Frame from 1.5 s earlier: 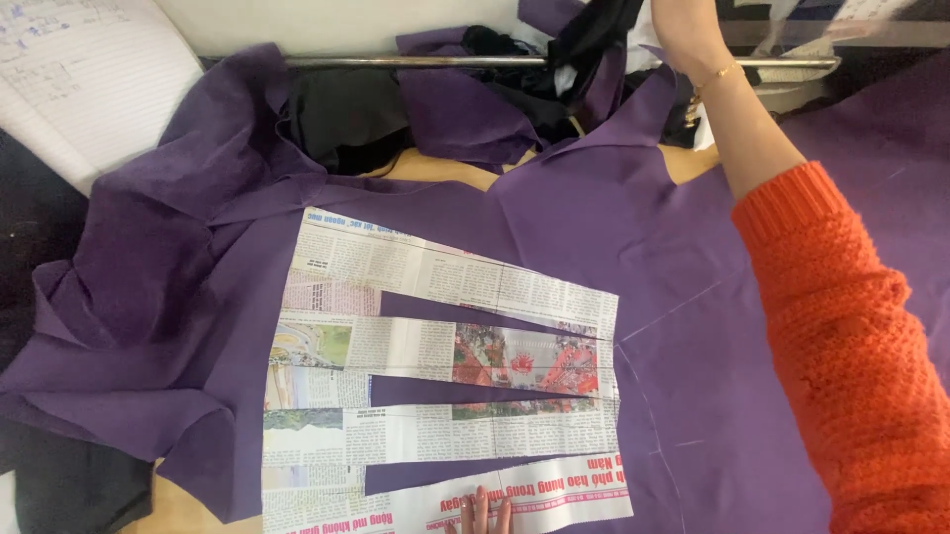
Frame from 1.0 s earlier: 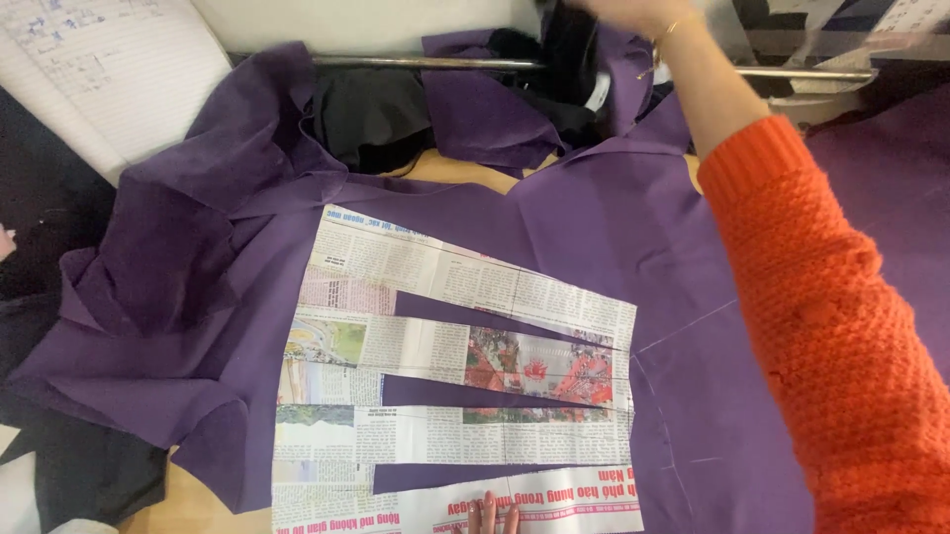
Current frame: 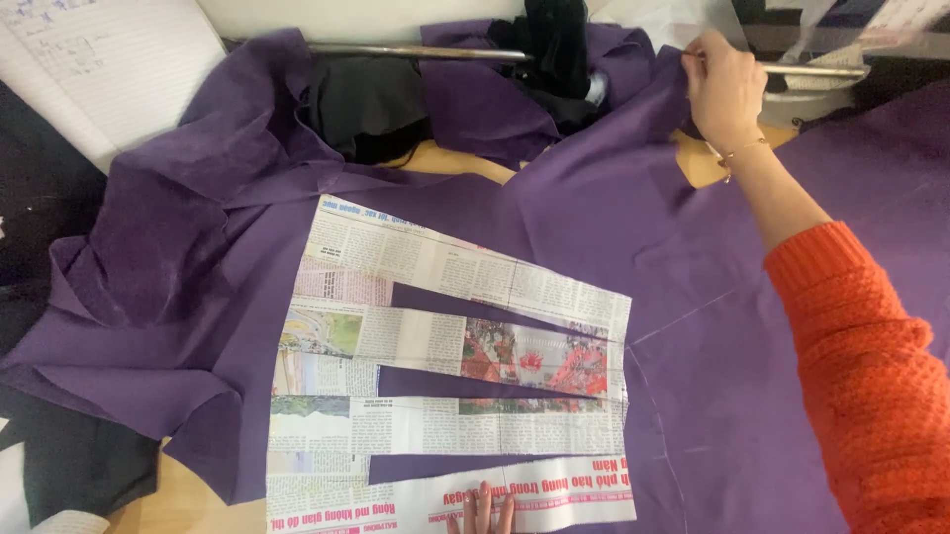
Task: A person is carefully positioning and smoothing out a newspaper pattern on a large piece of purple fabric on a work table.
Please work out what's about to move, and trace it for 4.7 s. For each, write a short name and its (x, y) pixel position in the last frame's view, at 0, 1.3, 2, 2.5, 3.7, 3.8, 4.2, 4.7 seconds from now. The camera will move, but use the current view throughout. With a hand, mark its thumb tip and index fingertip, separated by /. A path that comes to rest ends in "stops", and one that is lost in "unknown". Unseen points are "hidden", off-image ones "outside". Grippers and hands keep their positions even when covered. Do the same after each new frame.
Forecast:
slashed newspaper pattern: (451, 371) (436, 393) (500, 453) (513, 478) (525, 401) (525, 365) (526, 412) (526, 473)
large purple fabric: (589, 260) (620, 401) stops
left hand: (525, 510)/(506, 491) (533, 529)/(544, 522) outside outside outside (378, 516)/(355, 503) (303, 479)/(260, 473) outside
right hand: (684, 60)/(687, 65) (596, 306)/(598, 281) (713, 493)/(725, 516) (674, 508)/(693, 525) (569, 214)/(572, 211) (610, 210)/(616, 212) (691, 367)/(684, 350) (696, 496)/(675, 470)

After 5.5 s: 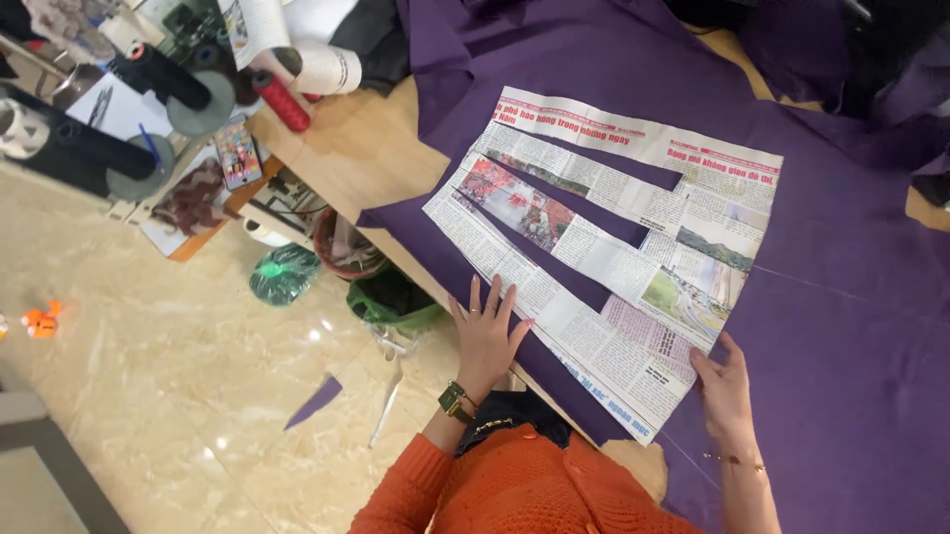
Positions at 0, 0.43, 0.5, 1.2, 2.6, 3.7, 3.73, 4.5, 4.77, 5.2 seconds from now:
slashed newspaper pattern: (609, 245) (613, 245) (611, 245) (595, 238) (614, 221) (612, 196) (611, 197) (609, 185) (606, 195) (612, 198)
left hand: (532, 319)/(513, 287) (533, 303)/(514, 273) (526, 284)/(510, 259) (512, 120)/(499, 111) (569, 116)/(571, 74) (600, 135)/(600, 101) (600, 135)/(600, 100) (604, 294)/(627, 258) (603, 299)/(629, 260) (621, 352)/(646, 310)
right hand: (690, 347)/(716, 333) (701, 360)/(734, 327) (701, 359)/(731, 328) (679, 355)/(702, 345) (673, 349)/(694, 346) (663, 347)/(687, 346) (663, 348)/(687, 347) (624, 357)/(660, 352) (642, 393)/(678, 393) outside

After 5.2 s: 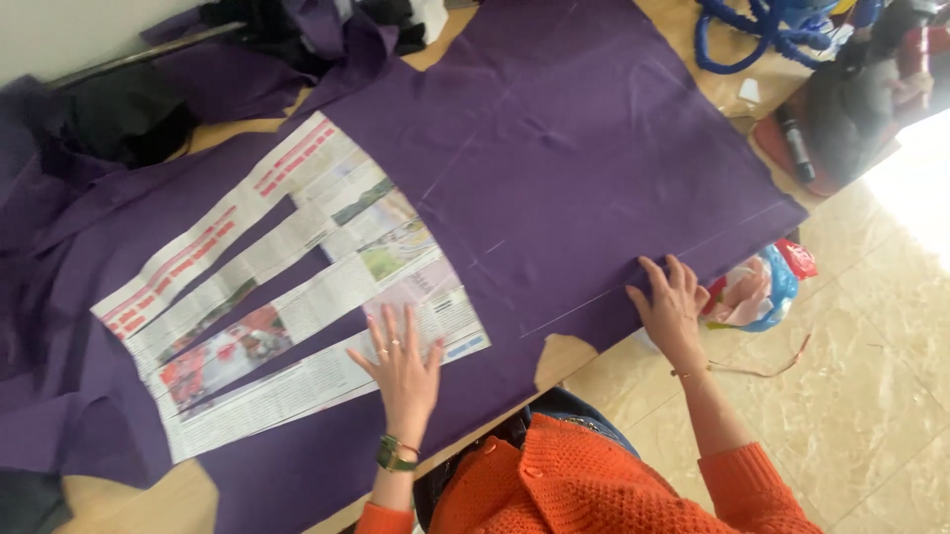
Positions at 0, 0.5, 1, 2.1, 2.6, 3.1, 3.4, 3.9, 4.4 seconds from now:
left hand: (446, 339)/(413, 303) (569, 341)/(542, 299) (569, 345)/(555, 322) (576, 349)/(565, 329) (556, 344)/(539, 325) (477, 365)/(437, 349) (467, 375)/(433, 354) (346, 410)/(298, 399) (322, 409)/(283, 397)
right hand: (628, 290)/(640, 260) (729, 236)/(745, 210) (672, 204)/(679, 177) (657, 196)/(661, 174) (658, 194)/(660, 173) (627, 226)/(629, 200) (534, 292)/(522, 275) (482, 328)/(478, 306) (480, 339)/(478, 319)

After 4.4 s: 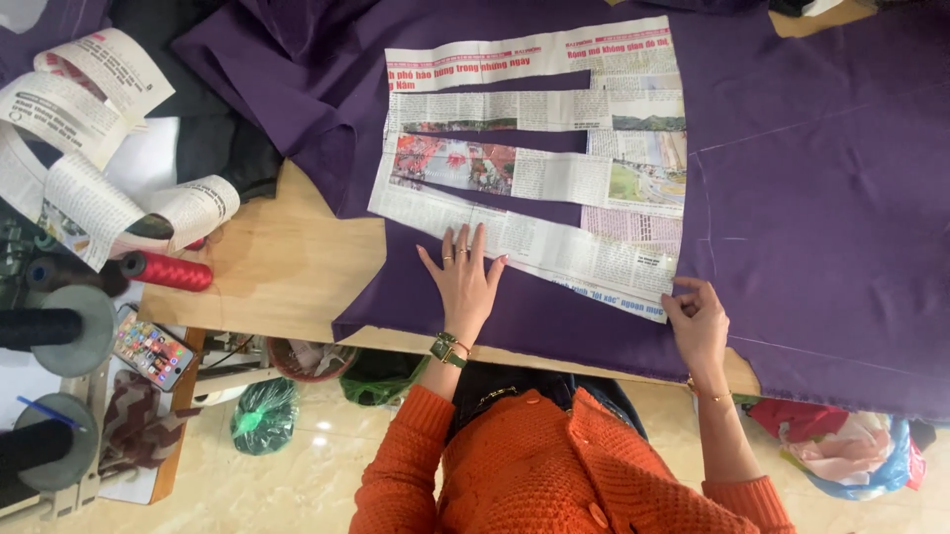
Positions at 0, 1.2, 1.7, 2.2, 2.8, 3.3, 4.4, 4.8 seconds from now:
slashed newspaper pattern: (542, 163) (551, 157) (549, 154) (548, 143) (553, 143) (547, 151) (557, 153) (563, 144)
left hand: (508, 256)/(484, 224) (367, 86)/(347, 73) (426, 81)/(408, 57) (475, 95)/(454, 63) (481, 98)/(459, 66) (461, 97)/(428, 68) (566, 303)/(548, 262) (567, 301)/(551, 263)
right hand: (666, 300)/(676, 282) (671, 300)/(675, 290) (669, 302)/(669, 294) (660, 301)/(663, 291) (664, 298)/(666, 289) (660, 303)/(662, 294) (659, 315)/(655, 304) (678, 340)/(680, 309)

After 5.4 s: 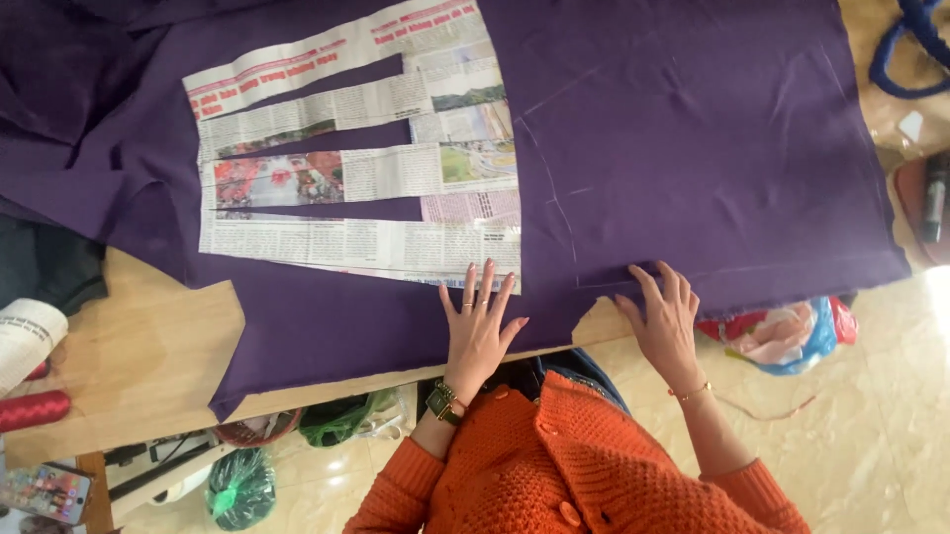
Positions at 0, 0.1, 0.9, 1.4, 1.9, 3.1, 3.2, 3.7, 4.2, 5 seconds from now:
left hand: (525, 317)/(509, 273) (528, 319)/(515, 275) (529, 322)/(513, 278) (525, 324)/(507, 282) (518, 328)/(505, 284) (511, 328)/(501, 281) (510, 327)/(501, 281) (519, 323)/(502, 279) (507, 312)/(500, 292) (445, 295)/(463, 277)
right hand: (617, 301)/(632, 270) (622, 305)/(637, 273) (532, 302)/(538, 276) (521, 308)/(522, 286) (522, 306)/(528, 286) (522, 299)/(527, 286) (522, 300)/(527, 287) (533, 300)/(532, 291) (605, 260)/(608, 241) (525, 181)/(531, 165)

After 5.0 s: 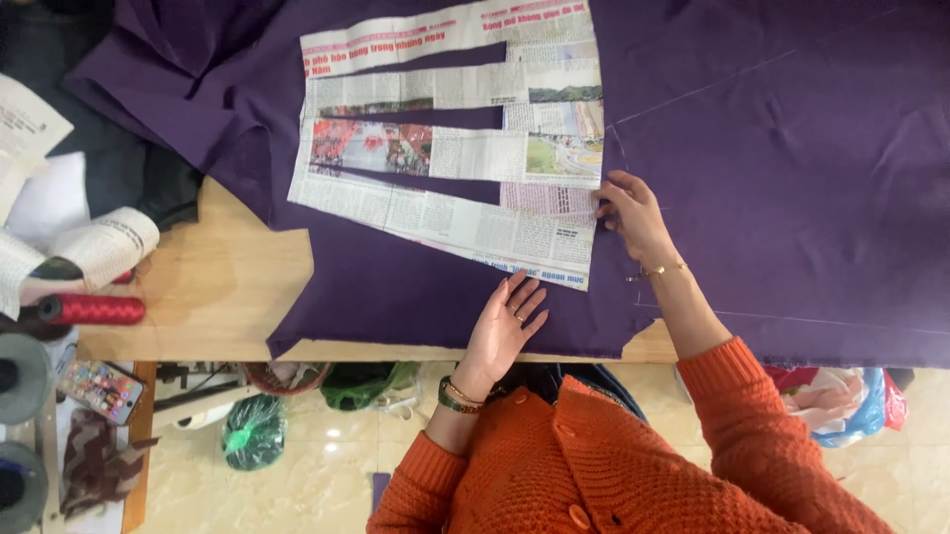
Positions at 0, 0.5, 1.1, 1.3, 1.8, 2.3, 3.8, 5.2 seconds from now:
slashed newspaper pattern: (460, 141) (442, 128) (625, 158) (618, 174) (520, 156) (498, 155) (435, 128) (442, 167)
left hand: (506, 284)/(525, 271) (504, 278)/(519, 263) (513, 254)/(526, 249) (453, 227)/(466, 219) (353, 136)/(316, 115) (430, 254)/(393, 228) (298, 157)/(295, 138) (389, 283)/(359, 250)
right hand: (602, 188)/(610, 175) (579, 150)/(591, 141) (654, 294)/(668, 294) (583, 330)/(571, 325) (645, 267)/(654, 244) (555, 299)/(574, 281) (550, 226)/(565, 196) (610, 258)/(638, 231)

